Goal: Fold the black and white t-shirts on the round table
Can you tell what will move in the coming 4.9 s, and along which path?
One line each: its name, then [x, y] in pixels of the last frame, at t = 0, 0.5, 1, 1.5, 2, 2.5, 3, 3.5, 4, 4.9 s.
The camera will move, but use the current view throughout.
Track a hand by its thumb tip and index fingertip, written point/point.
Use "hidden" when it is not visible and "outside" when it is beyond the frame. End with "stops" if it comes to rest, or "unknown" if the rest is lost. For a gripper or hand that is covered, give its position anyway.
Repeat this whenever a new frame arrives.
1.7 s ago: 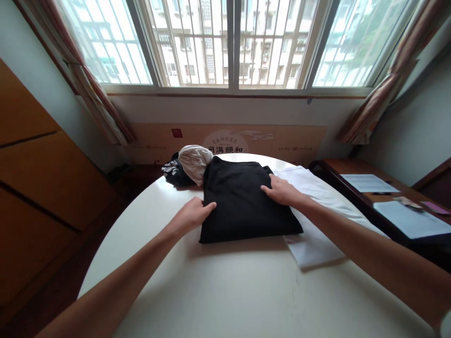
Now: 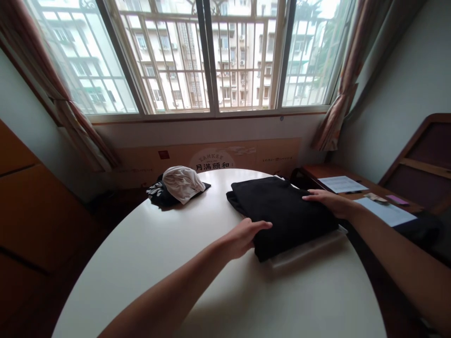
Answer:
black t-shirt: [283, 214] [289, 223] [283, 211] [275, 204] [274, 204] [283, 207] stops
white t-shirt: [183, 183] [183, 183] [183, 183] [183, 183] [183, 183] [183, 183] [183, 183] [177, 185] [178, 191] [210, 229]
left hand: [270, 224]/[262, 223] [259, 219]/[253, 218] [252, 206]/[248, 188] [262, 225]/[259, 205] [241, 243]/[240, 222] [213, 226]/[209, 213] [189, 214]/[192, 205] [184, 215]/[185, 201] [204, 218]/[210, 204] [198, 216]/[195, 203]
right hand: [301, 198]/[298, 198] [305, 204]/[304, 200] [292, 192]/[296, 195] [265, 188]/[270, 179] [281, 189]/[283, 184] [225, 239]/[219, 221] [222, 251]/[215, 233] [222, 250]/[215, 234] [224, 246]/[214, 226] [235, 245]/[234, 245]

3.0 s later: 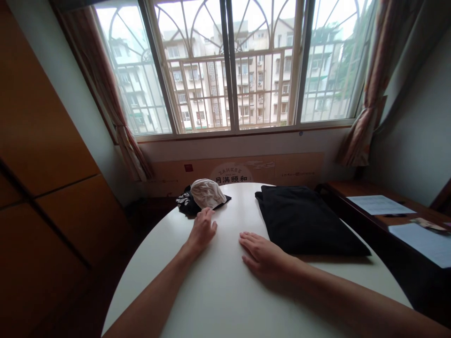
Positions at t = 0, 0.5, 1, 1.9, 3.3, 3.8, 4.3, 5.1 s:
white t-shirt: [208, 193] [207, 194] [214, 198] [239, 233] [253, 216] [247, 217] [257, 225] [249, 227]
left hand: [214, 221]/[217, 213] [209, 222]/[210, 210] [228, 226]/[234, 214] [221, 225]/[219, 212] [192, 215]/[196, 211] [197, 217]/[200, 215] [184, 213]/[185, 209] [184, 215]/[187, 211]
right hand: [244, 260]/[238, 242] [244, 260]/[237, 243] [246, 256]/[237, 235] [259, 255]/[257, 254] unknown

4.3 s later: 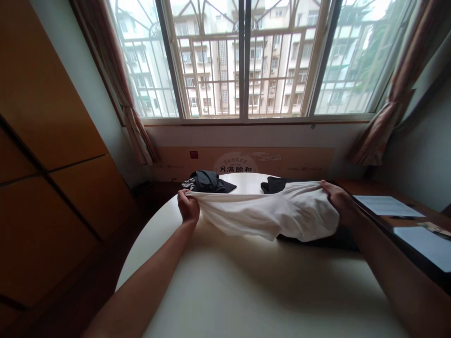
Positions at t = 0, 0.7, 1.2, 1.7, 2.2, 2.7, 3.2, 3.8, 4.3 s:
white t-shirt: [261, 213] [253, 214] [244, 213] [243, 231] [242, 247] [243, 245] [245, 245] [231, 230] [229, 226]
left hand: [189, 196]/[190, 193] [189, 198]/[192, 194] [160, 193]/[163, 189] unknown
right hand: [318, 180]/[318, 186] [297, 195]/[297, 198] [286, 203]/[290, 214] [260, 254]/[255, 255] [293, 202]/[296, 208] [309, 184]/[301, 189] [287, 203]/[289, 210] [293, 190]/[288, 192] [293, 197]/[298, 190]

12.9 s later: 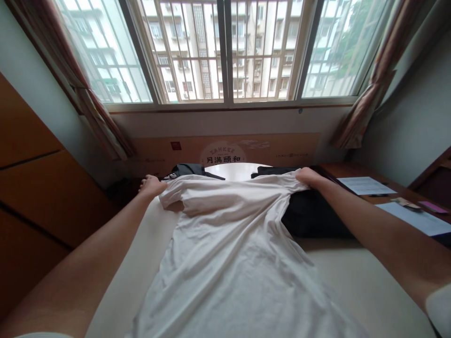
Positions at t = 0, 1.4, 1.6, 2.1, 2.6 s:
left hand: [170, 182]/[157, 177] [188, 173]/[188, 165] [178, 184]/[176, 184] [166, 173]/[164, 170] [218, 186]/[225, 181]

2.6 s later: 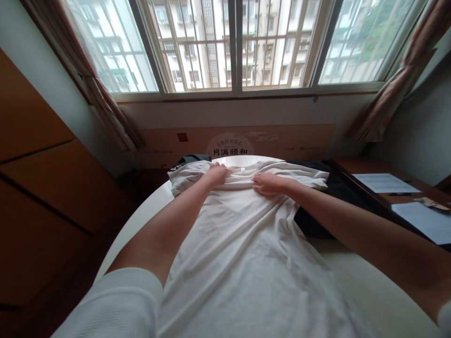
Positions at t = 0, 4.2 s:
right hand: [253, 188]/[251, 184] [295, 219]/[298, 220]

